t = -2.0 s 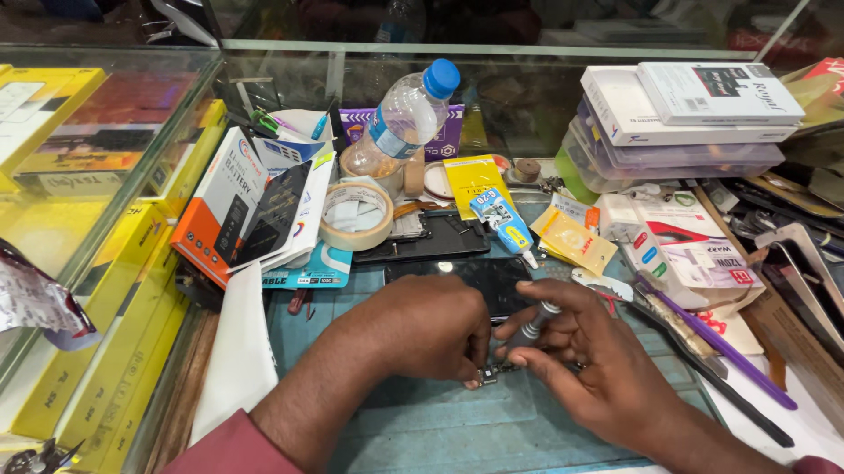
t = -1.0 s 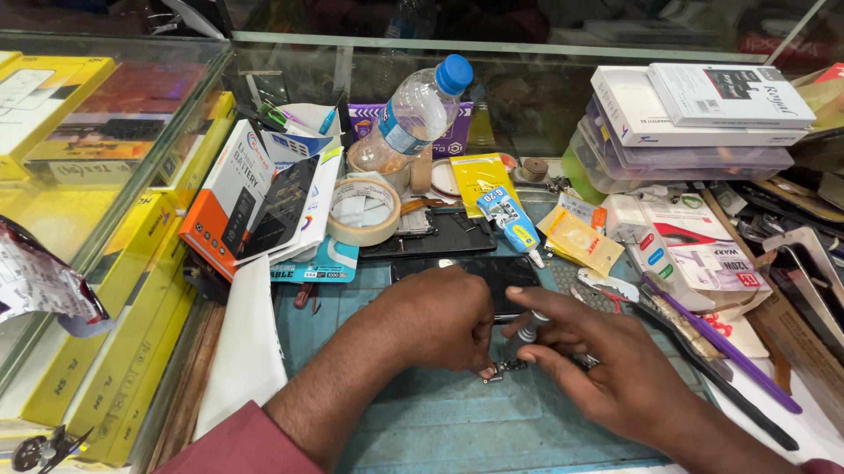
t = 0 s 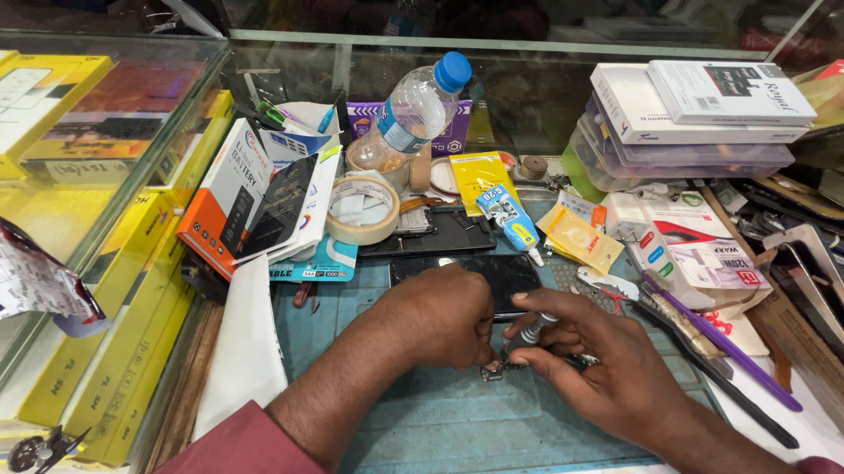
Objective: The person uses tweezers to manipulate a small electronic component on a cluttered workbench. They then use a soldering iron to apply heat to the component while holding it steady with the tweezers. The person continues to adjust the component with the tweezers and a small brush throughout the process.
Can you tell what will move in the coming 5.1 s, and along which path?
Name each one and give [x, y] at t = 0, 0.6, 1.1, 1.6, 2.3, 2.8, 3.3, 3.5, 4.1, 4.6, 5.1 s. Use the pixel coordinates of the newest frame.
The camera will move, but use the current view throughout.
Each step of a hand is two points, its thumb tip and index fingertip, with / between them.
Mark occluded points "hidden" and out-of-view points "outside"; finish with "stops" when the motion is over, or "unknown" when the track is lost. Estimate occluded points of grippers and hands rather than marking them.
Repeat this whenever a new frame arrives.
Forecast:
gray precision screwdriver: [531, 333] [534, 335] [534, 331] [534, 333] [526, 338] [526, 340] [525, 351] [524, 347] [530, 341] [529, 343] [522, 354]
right hand: [530, 365]/[525, 299] [536, 364]/[525, 295] [527, 357]/[524, 287] [527, 356]/[516, 290] [527, 365]/[517, 296] [517, 367]/[508, 298] [530, 377]/[512, 327] [537, 369]/[513, 311] [528, 364]/[517, 299] [527, 363]/[512, 302] [523, 377]/[505, 317]

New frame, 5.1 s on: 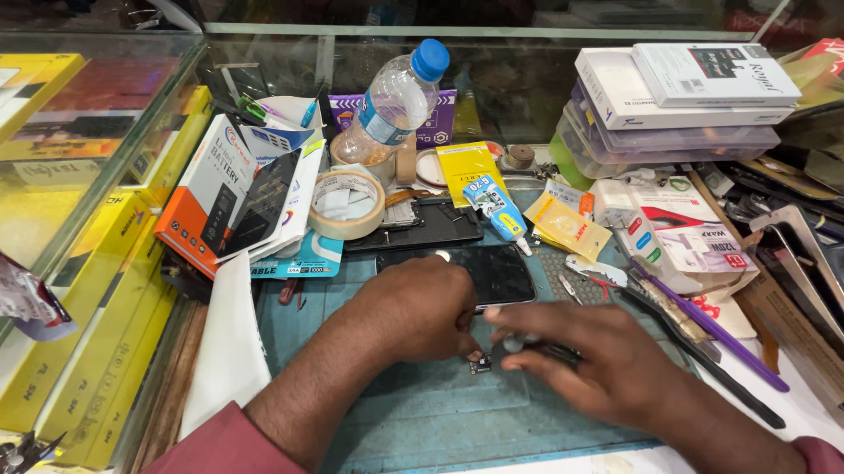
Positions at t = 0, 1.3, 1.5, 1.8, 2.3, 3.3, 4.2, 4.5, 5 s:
small circuit board: [483, 363] [497, 360] stops
gray precision screwdriver: [512, 345] [594, 249] [570, 273] [565, 285] stops
thin metal scraping tool: hidden [629, 368] [629, 368] [629, 368] [632, 369] [669, 317] [610, 332] [616, 329] [616, 329]
left hand: [468, 359]/[454, 334] [480, 373]/[470, 347] [477, 371]/[470, 348] [478, 372]/[470, 349] [481, 355]/[472, 346] [482, 368]/[476, 348] [475, 385]/[481, 352] [474, 381]/[490, 356] [478, 381]/[488, 359]
right hand: [513, 368]/[493, 308] [566, 271]/[583, 198] [552, 291]/[555, 232] [589, 272]/[596, 260] [590, 326]/[613, 328] [633, 263]/[628, 246] [558, 355]/[538, 352] stops

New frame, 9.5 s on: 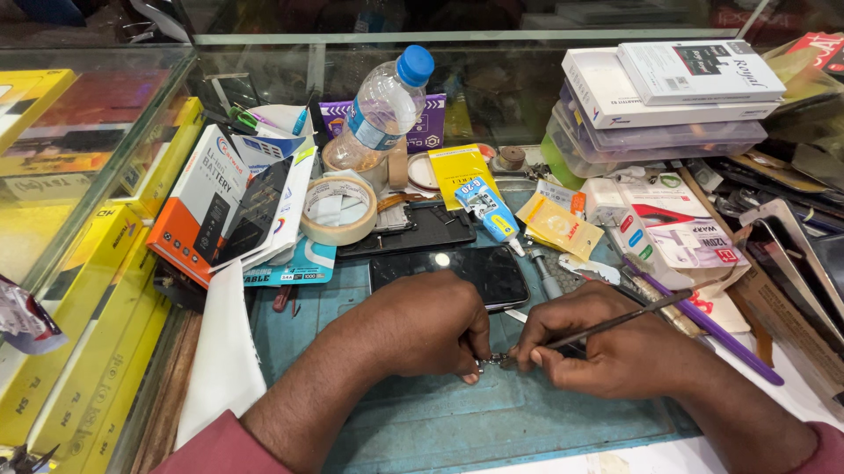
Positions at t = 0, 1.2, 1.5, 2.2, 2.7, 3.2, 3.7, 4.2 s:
small circuit board: [492, 359] [491, 360] [490, 359] [480, 384] [484, 391] [488, 387] stops
thin metal scraping tool: [597, 328] [597, 331] [604, 324] [614, 313] [613, 326] [603, 345] stops
left hand: [469, 385]/[478, 360] [468, 383]/[477, 360] [469, 385]/[478, 359] [453, 372]/[502, 365] [457, 381]/[459, 364] [456, 395]/[452, 375] [481, 402]/[459, 370] [466, 409]/[461, 378]
right hand: [537, 363]/[534, 364] [538, 365]/[527, 364] [547, 358]/[544, 360] [554, 334]/[550, 333] [544, 354]/[536, 352] [546, 384]/[533, 376] stops

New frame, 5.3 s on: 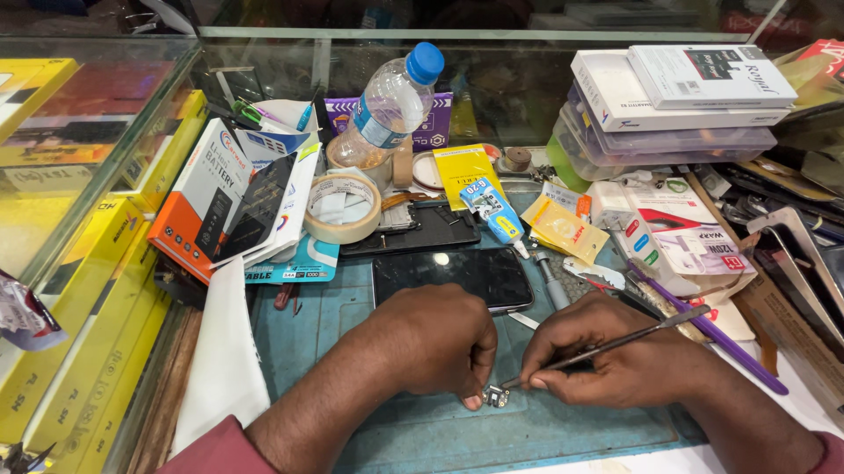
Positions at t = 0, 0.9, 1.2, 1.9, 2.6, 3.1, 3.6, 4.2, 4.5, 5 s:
small circuit board: [494, 395] [496, 396] [497, 396] [498, 387] [499, 388] [499, 388] [497, 389] [510, 388] [522, 344] [526, 300]
thin metal scraping tool: [605, 348] [601, 351] [616, 328] [565, 361] hidden hidden hidden hidden hidden hidden
left hand: [470, 408]/[471, 387] [471, 408]/[473, 394] [471, 406]/[470, 393] [471, 401]/[474, 385] [471, 404]/[484, 376] [473, 410]/[489, 378] [477, 403]/[487, 379] [496, 398]/[490, 379] [511, 358]/[510, 356] [512, 304]/[514, 307]
right hand: [543, 390]/[535, 380] [538, 390]/[524, 382] [570, 340]/[579, 348] [566, 364]/[560, 350] [572, 378]/[572, 363] [576, 378]/[585, 365] [591, 390]/[592, 374] [565, 387]/[559, 373] [543, 321]/[522, 316] [556, 301]/[547, 287]

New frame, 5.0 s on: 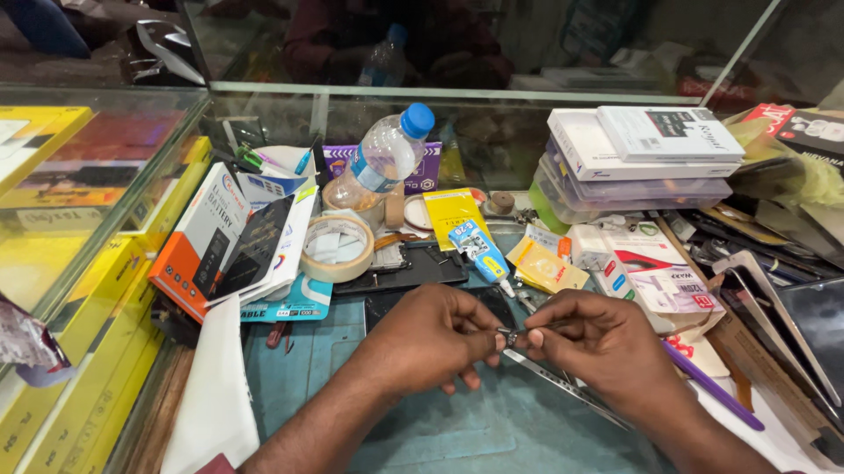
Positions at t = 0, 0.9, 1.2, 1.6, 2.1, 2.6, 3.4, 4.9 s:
left hand: [496, 343]/[499, 345] [510, 348]/[515, 350] [501, 354]/[515, 352] [508, 352]/[516, 349] [509, 348]/[517, 345] [513, 347]/[518, 342] [512, 349]/[516, 349] [510, 355]/[517, 349]

